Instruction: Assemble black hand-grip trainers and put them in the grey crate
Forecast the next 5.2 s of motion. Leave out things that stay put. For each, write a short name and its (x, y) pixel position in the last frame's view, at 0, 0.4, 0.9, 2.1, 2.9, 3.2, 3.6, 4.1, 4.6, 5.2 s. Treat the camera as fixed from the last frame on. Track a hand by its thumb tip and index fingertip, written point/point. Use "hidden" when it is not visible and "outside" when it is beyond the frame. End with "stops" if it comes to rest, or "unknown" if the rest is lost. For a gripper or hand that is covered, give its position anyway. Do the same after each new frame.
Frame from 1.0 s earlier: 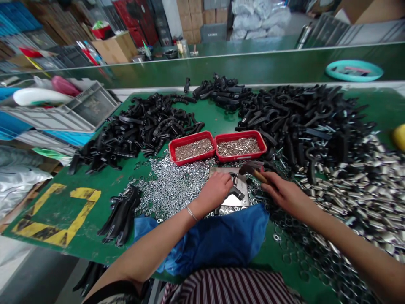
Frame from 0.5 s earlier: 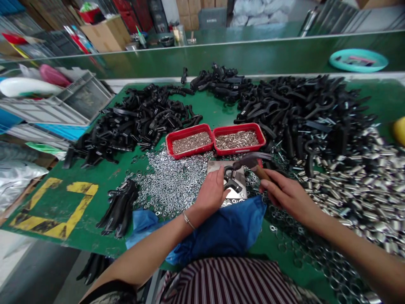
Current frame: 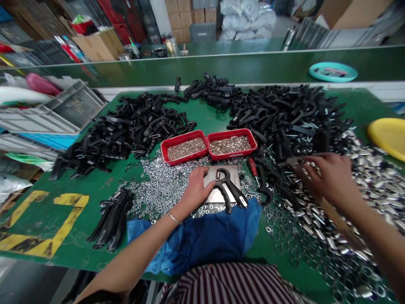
wooden-handled claw hammer: (321, 199) (290, 184) stops
black hand-grip trainer: (228, 188) (228, 186) (223, 189) (222, 188) stops
red-handled screwdriver: (254, 169) (247, 162) (233, 164) (230, 164) (222, 171) (238, 163) (243, 163) (249, 164) stops
left hand: (215, 180)/(211, 170) (223, 187)/(219, 172) (220, 189)/(218, 173) (220, 189)/(217, 173) (218, 190)/(217, 176) (219, 191)/(217, 173) (175, 151)/(176, 151) (177, 146)/(176, 147) (202, 173)/(202, 174) (208, 179)/(207, 179)
right hand: (298, 166)/(292, 163) (248, 164)/(254, 165) (227, 164)/(230, 164) (223, 166)/(228, 165) (217, 173)/(219, 173) (239, 169)/(244, 167) (200, 147)/(200, 150) (188, 144)/(188, 145) (221, 168)/(223, 170) (221, 181)/(221, 182)

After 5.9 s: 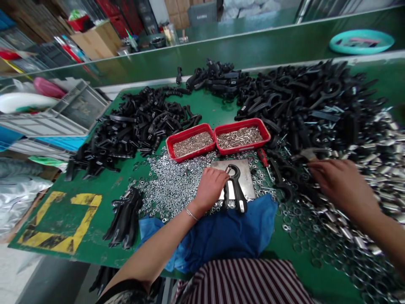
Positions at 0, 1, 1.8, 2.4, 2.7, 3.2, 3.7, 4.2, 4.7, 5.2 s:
wooden-handled claw hammer: (326, 179) (331, 187) (272, 172) (274, 175) (263, 172) (269, 164) (335, 187) (317, 181) stops
black hand-grip trainer: (233, 186) (234, 186) (233, 186) (233, 186) (232, 187) (232, 185) (232, 185) (233, 186) (234, 188) (236, 193)
red-handled screwdriver: (264, 160) (264, 160) (264, 160) (264, 160) (264, 160) (264, 160) (264, 160) (265, 149) (245, 165) (227, 173)
left hand: (229, 178)/(229, 177) (229, 181)/(226, 181) (224, 164)/(226, 167) (230, 166)/(228, 167) (225, 164)/(223, 162) (185, 147)/(185, 147) (186, 142)/(188, 143) (219, 176)/(220, 174) (227, 185)/(228, 185) (226, 187)/(228, 187)
right hand: (308, 174)/(305, 168) (320, 180)/(308, 181) (274, 181)/(268, 174) (276, 185)/(269, 178) (270, 182)/(262, 173) (276, 169)/(268, 162) (305, 167)/(306, 169) (261, 153)/(266, 152) (235, 167)/(237, 168) (221, 174)/(225, 171)

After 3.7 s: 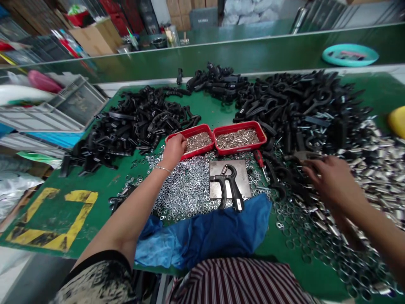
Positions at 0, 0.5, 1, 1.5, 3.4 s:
wooden-handled claw hammer: (323, 186) (307, 181) (307, 181) (307, 181) (313, 179)
black hand-grip trainer: (229, 185) (229, 185) (231, 187) (232, 193) (229, 184)
red-handled screwdriver: (261, 161) (260, 150) (241, 164) (224, 172) (240, 163)
left hand: (185, 142)/(186, 143) (217, 175)/(218, 173) (224, 184)/(225, 184) (223, 186)/(225, 186) (221, 180)/(225, 176)
right hand: (297, 168)/(298, 170) (256, 154)/(262, 153) (232, 166)/(234, 168) (218, 173)/(222, 170) (307, 178)/(314, 181)

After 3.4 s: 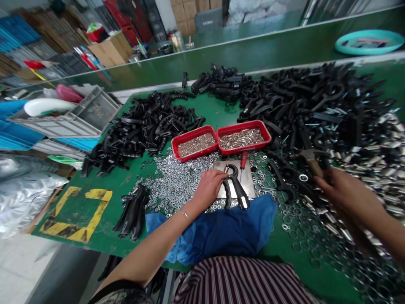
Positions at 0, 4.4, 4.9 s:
wooden-handled claw hammer: (323, 180) (270, 201) hidden
black plastic handle piece: hidden (183, 177) (194, 176)
small metal spring: hidden (303, 150) (244, 173)
left hand: (224, 180)/(229, 175) (207, 175)/(206, 172) unknown
right hand: (316, 179)/(323, 182) (305, 156)/(300, 154) (250, 167)/(253, 166)

